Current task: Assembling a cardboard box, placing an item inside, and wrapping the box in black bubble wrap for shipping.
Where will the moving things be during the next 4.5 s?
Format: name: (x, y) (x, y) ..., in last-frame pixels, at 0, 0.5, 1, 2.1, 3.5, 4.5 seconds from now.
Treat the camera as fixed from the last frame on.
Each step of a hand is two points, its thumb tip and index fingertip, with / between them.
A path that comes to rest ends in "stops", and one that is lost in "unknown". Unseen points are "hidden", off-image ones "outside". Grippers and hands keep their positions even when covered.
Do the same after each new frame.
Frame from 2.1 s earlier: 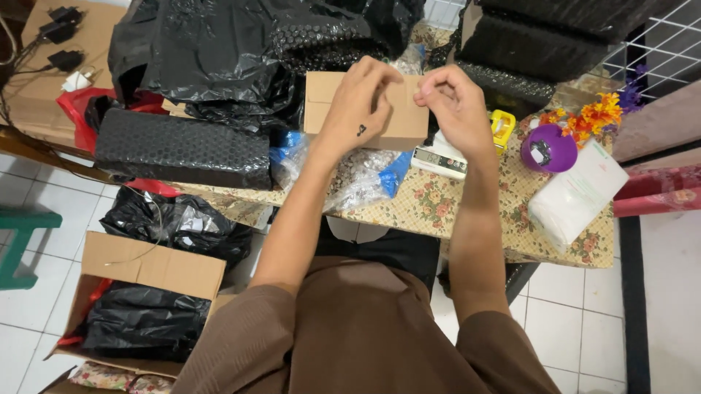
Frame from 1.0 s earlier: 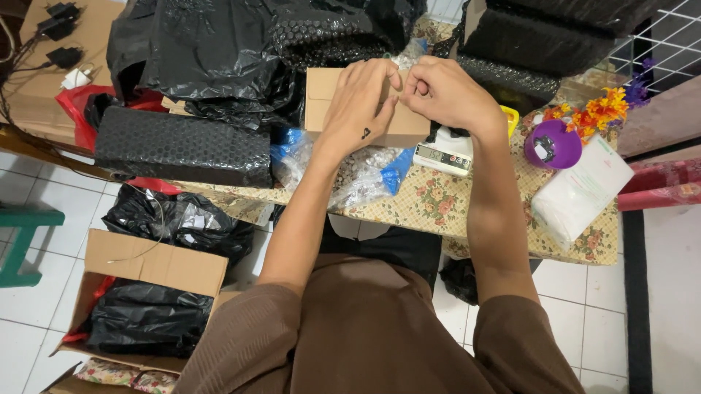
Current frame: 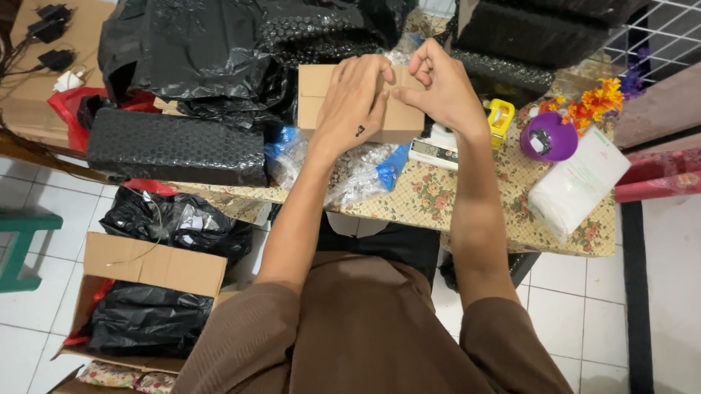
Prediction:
left hand: (376, 93)/(387, 84) (376, 95)/(391, 85) (392, 97)/(417, 98) (503, 112)/(509, 115) (502, 123)/(513, 111) (503, 119)/(512, 110)
right hand: (395, 90)/(415, 74) (416, 69)/(422, 72) (518, 112)/(525, 113) (507, 127)/(512, 124) (503, 141)/(516, 142) (502, 140)/(514, 140)

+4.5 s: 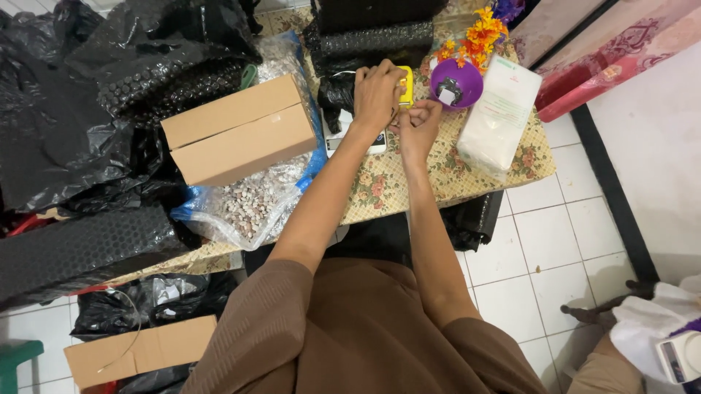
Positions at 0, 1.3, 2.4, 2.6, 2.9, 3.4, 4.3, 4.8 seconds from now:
yellow tape dispenser: (402, 86) (388, 98) stops
left hand: (401, 87)/(405, 75) (282, 120)/(290, 114) (198, 156)/(200, 157) (192, 155)/(199, 162) (198, 152)/(201, 157) (194, 156)/(201, 159) (190, 156)/(191, 148) (193, 161)/(190, 156)
right hand: (404, 110)/(415, 105) (297, 114)/(295, 104) (206, 125)/(216, 134) (208, 129)/(218, 134) (207, 134)/(218, 135) (211, 133)/(198, 114) (203, 126)/(209, 115) (300, 65)/(303, 63)

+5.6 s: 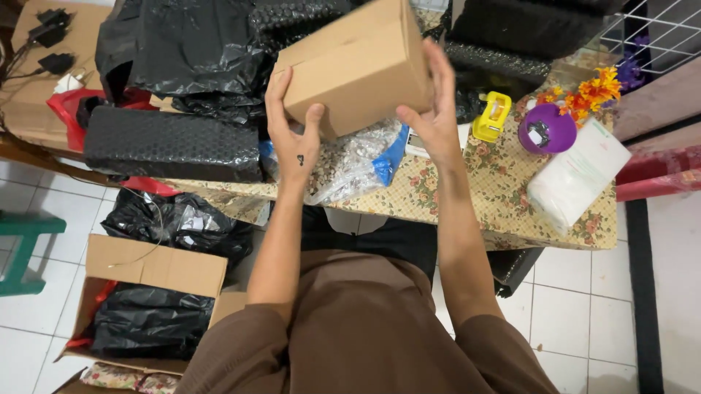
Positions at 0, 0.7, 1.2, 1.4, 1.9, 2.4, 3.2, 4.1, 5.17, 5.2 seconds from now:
small brown cardboard box: (353, 70) (368, 103) (363, 115) (368, 112) (365, 100) (371, 105) (384, 100) (364, 102) stops
small black plastic-wrapped bundle: (464, 103) (464, 103) (441, 102) (442, 103) (438, 106) (456, 53) (354, 127) (363, 118) stops
left hand: (318, 103)/(287, 70) (265, 113)/(264, 84) (317, 114)/(321, 98) (322, 106)/(350, 97) (324, 95)/(346, 90) (319, 96)/(345, 88) (331, 85)/(341, 68) (288, 81)/(289, 68) (518, 160)/(534, 141) (517, 161)/(532, 142)
right hand: (396, 108)/(434, 45) (388, 134)/(389, 133) (459, 95)/(458, 83) (448, 100)/(455, 84) (435, 117)/(448, 97) (446, 66)/(466, 35) (357, 137)/(355, 119) (378, 89)/(365, 83) (522, 164)/(518, 156) (522, 165)/(518, 157)

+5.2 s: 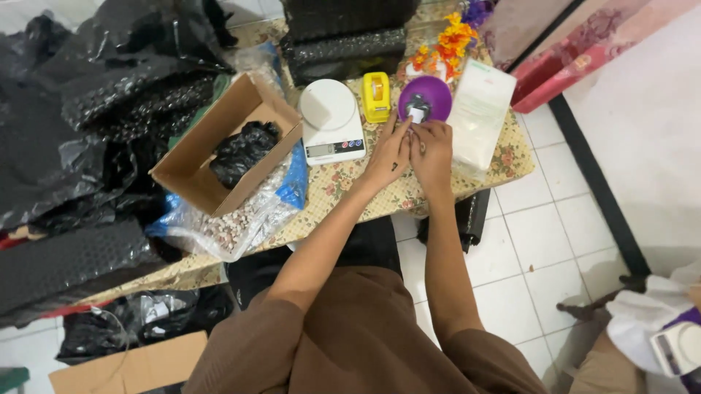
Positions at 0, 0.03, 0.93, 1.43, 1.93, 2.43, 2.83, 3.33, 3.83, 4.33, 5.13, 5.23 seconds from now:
small brown cardboard box: (228, 144) (228, 144) (228, 144) (228, 144) (228, 144) (228, 144) (230, 151) (233, 144) (212, 144) (212, 144) (227, 147) (221, 147)
small black and blue sticker: hidden hidden (417, 112) (421, 108) (362, 120) (306, 138) (228, 140) (229, 163) (325, 85) (418, 88) (234, 161) (235, 158)
left hand: (405, 135)/(412, 110) (406, 135)/(412, 111) (407, 141)/(407, 116) (409, 116)/(407, 101) (352, 122)/(358, 123) (288, 142)/(297, 139) (132, 177)/(149, 162) (152, 177)/(167, 167) (191, 167)/(195, 157) (344, 133)/(352, 121) (164, 161)/(186, 158) (156, 158)/(178, 156)
right hand: (417, 132)/(411, 127) (417, 133)/(411, 127) (422, 121)/(424, 121) (429, 117)/(427, 109) (373, 121)/(385, 101) (314, 135)/(318, 123) (231, 137)/(226, 124) (222, 162)/(228, 158) (328, 79)/(335, 80) (420, 88)/(432, 64) (235, 152)/(227, 155) (236, 144)/(235, 156)

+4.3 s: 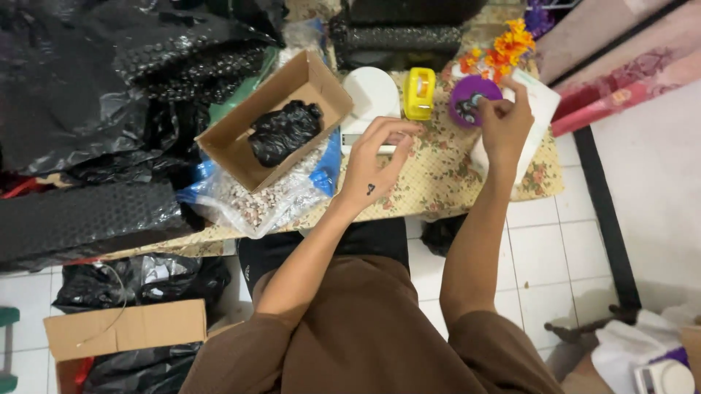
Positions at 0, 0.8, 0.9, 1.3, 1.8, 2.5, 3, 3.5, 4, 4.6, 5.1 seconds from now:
small brown cardboard box: (276, 121) (291, 130) (285, 128) (282, 132) (278, 132) (274, 119) (275, 122) (273, 123) (275, 127) (281, 135) (280, 134)
small black and blue sticker: (478, 102) (285, 143) (284, 141) (283, 141) hidden hidden hidden hidden hidden hidden hidden
left hand: (409, 136)/(419, 125) (227, 133)/(251, 134) (221, 129)/(244, 131) (213, 126)/(232, 128) (263, 193)/(231, 168) (245, 149)/(247, 131) (233, 143)/(232, 111) (235, 139)/(230, 115) (235, 137)/(207, 115) (261, 136)/(246, 136) (324, 144)/(303, 107)
right hand: (480, 102)/(498, 80) (288, 135)/(280, 136) (288, 126)/(285, 139) (275, 126)/(278, 129) (353, 126)/(343, 95) (314, 132)/(321, 75) (329, 134)/(335, 79) (323, 135)/(309, 95) (309, 117)/(326, 70) (302, 125)/(312, 108) (311, 108)/(310, 81)

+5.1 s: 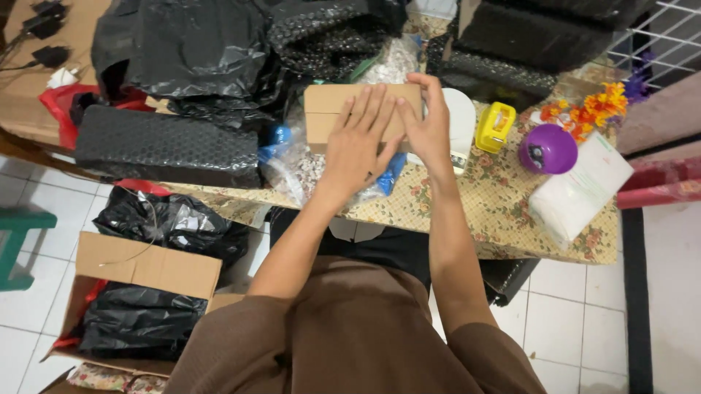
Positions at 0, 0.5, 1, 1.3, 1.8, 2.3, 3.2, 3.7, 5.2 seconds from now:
yellow tape dispenser: (495, 127) (495, 127) (495, 127) (505, 122) (502, 124) (504, 125) (504, 125) (504, 124) (509, 139)
left hand: (403, 137)/(395, 97) (408, 143)/(391, 101) (479, 174)/(493, 160) (487, 148)/(514, 121) (504, 119)/(512, 110) (509, 123)/(518, 109) (504, 124)/(515, 114) (505, 124)/(515, 113) (481, 133)/(479, 93)
right hand: (400, 100)/(409, 74) (410, 96)/(421, 74) (514, 143)/(511, 139) (513, 133)/(508, 131) (508, 134)/(502, 134) (512, 134)/(507, 138) (503, 146)/(517, 142) (501, 147)/(515, 141) (519, 119)/(514, 122)

